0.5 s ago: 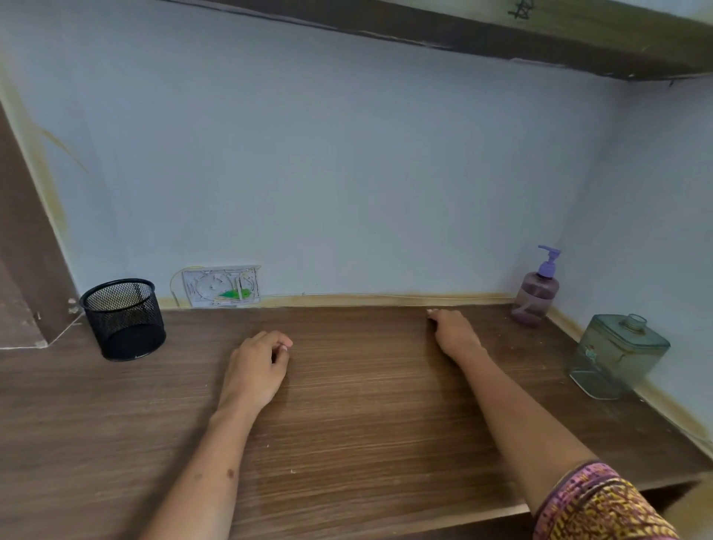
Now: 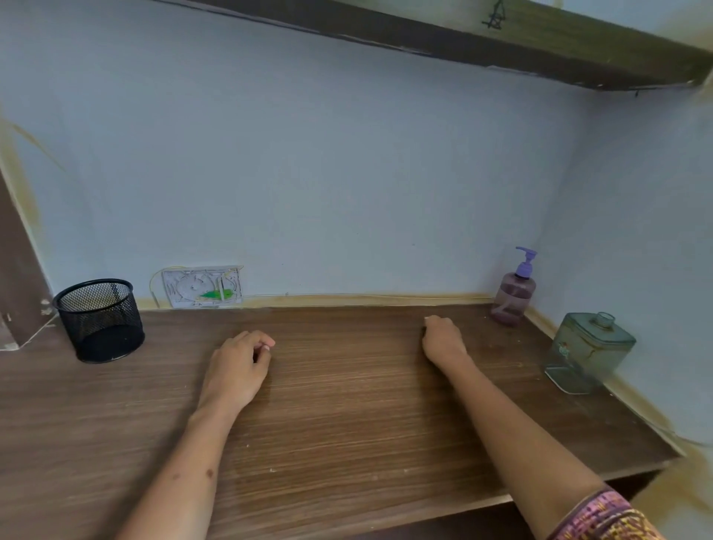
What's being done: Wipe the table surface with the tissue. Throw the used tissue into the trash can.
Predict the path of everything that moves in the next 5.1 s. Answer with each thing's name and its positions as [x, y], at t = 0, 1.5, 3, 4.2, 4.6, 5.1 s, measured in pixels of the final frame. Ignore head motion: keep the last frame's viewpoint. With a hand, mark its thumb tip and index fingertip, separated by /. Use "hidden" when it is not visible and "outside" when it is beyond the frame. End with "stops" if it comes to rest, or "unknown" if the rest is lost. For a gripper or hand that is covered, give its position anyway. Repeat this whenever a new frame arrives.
crumpled white tissue: [424, 325] [370, 425] [379, 378] outside hidden hidden
left hand: [264, 347]/[274, 343] [261, 355]/[271, 347] [274, 385]/[290, 376] outside unknown
right hand: [436, 332]/[429, 327] [401, 417]/[382, 382] [393, 387]/[371, 369] outside outside [369, 481]/[363, 467]

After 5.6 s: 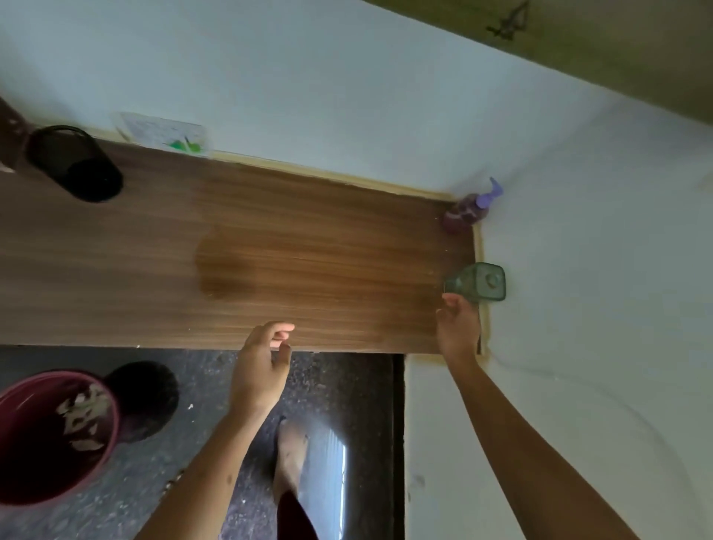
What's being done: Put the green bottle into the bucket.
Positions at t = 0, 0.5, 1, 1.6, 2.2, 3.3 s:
square translucent green bottle: [477, 283] [477, 283] [477, 283] [473, 285] [257, 340] [89, 421]
left hand: [283, 345]/[292, 327] [332, 283]/[339, 264] [319, 284]/[326, 268] [338, 293]/[345, 275] [215, 356]/[215, 332] [35, 425]/[78, 423]
right hand: [445, 311]/[445, 295] [460, 220]/[496, 216] [460, 220]/[499, 211] [481, 306]/[491, 267] [252, 370]/[245, 310] [85, 425]/[75, 402]

